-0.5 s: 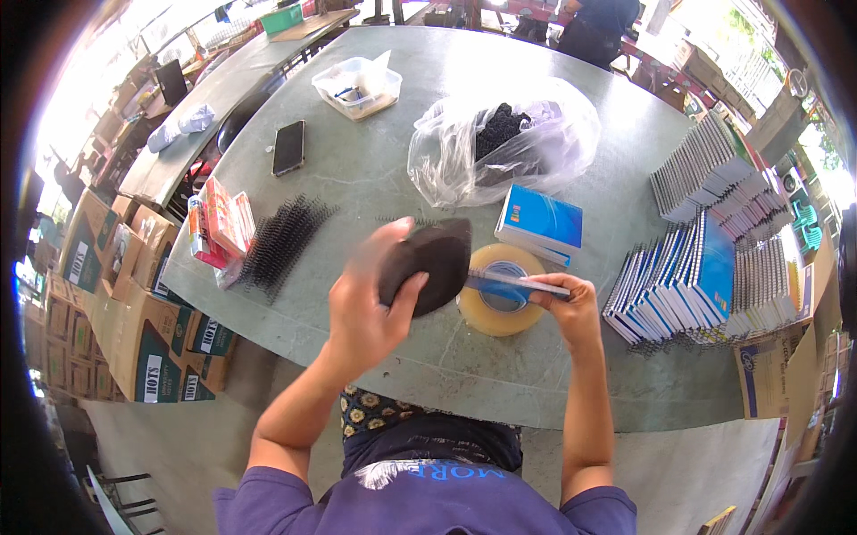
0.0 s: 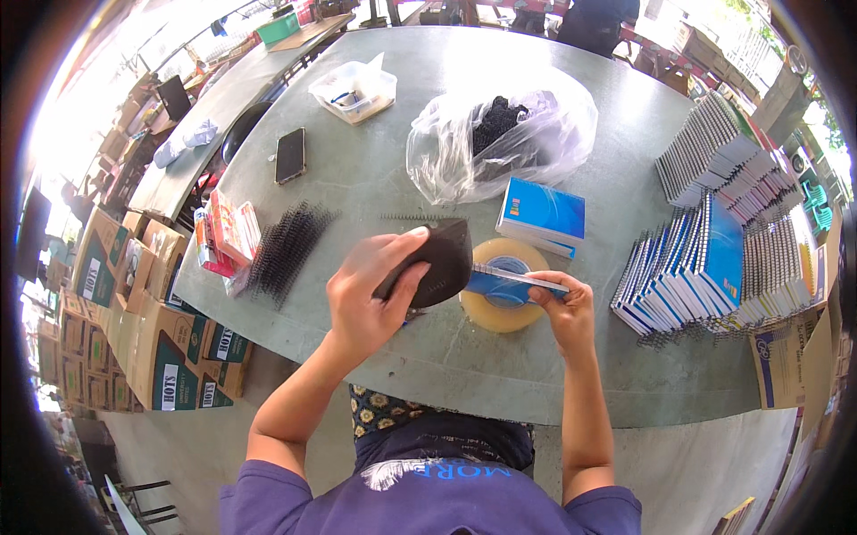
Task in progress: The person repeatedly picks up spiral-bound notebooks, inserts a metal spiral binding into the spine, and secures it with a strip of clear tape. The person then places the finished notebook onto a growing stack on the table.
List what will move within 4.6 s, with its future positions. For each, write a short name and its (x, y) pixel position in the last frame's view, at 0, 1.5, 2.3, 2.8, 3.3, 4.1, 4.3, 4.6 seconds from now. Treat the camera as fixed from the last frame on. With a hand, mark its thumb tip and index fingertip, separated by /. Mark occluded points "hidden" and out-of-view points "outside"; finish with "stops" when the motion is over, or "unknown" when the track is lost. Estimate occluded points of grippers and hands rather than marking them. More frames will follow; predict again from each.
black rubber pad: (431, 263) (480, 378) stops
blue spiral-bound notebook: (510, 285) (487, 288) (465, 280) (579, 261) (723, 251) stops
black spiral binding coil: (418, 217) (418, 217) (418, 217) (418, 217) (418, 217) (418, 217) (431, 228) (454, 251)
left hand: (434, 287)/(446, 261) (482, 332)/(488, 304) (535, 316)/(544, 302) (544, 357)/(564, 329) (517, 327)/(528, 309) (427, 248)/(428, 237) (422, 245)/(424, 233) (439, 264)/(434, 251)
right hand: (526, 292)/(526, 277) (522, 297)/(516, 280) (523, 312)/(522, 297) (606, 284)/(605, 243) (742, 259)/(747, 239) (524, 237)/(520, 215) (528, 238)/(522, 211) (516, 229)/(500, 202)

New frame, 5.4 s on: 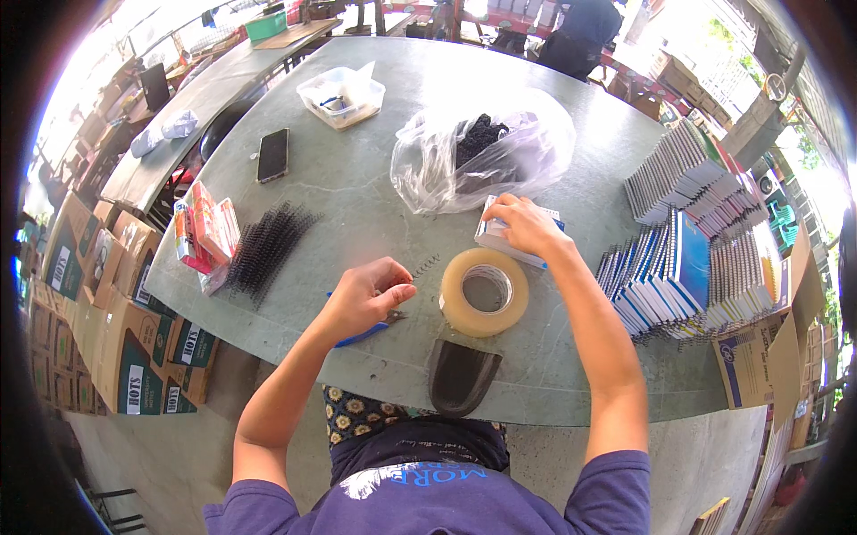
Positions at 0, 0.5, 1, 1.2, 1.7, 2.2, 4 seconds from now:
black rubber pad: (462, 377) (462, 377) (462, 377) (462, 377) (462, 377) (462, 377) (437, 308)
blue punched notebook: (520, 225) (507, 226) (502, 286) (498, 283) (481, 279) (475, 281) (490, 280)
black spiral binding coil: (420, 270) (430, 311) (462, 259) (456, 257) (416, 257) (422, 269) (406, 249)
left hand: (412, 289)/(406, 285) (459, 253)/(454, 249) (466, 293)/(467, 277) (467, 289)/(468, 277) (422, 269)/(430, 256) (437, 280)/(438, 265) (421, 310)/(445, 279)
right hand: (508, 235)/(486, 219) (545, 238)/(559, 206) (513, 290)/(528, 274) (501, 287)/(524, 269) (463, 274)/(464, 264) (465, 275)/(463, 265) (493, 289)/(494, 273)

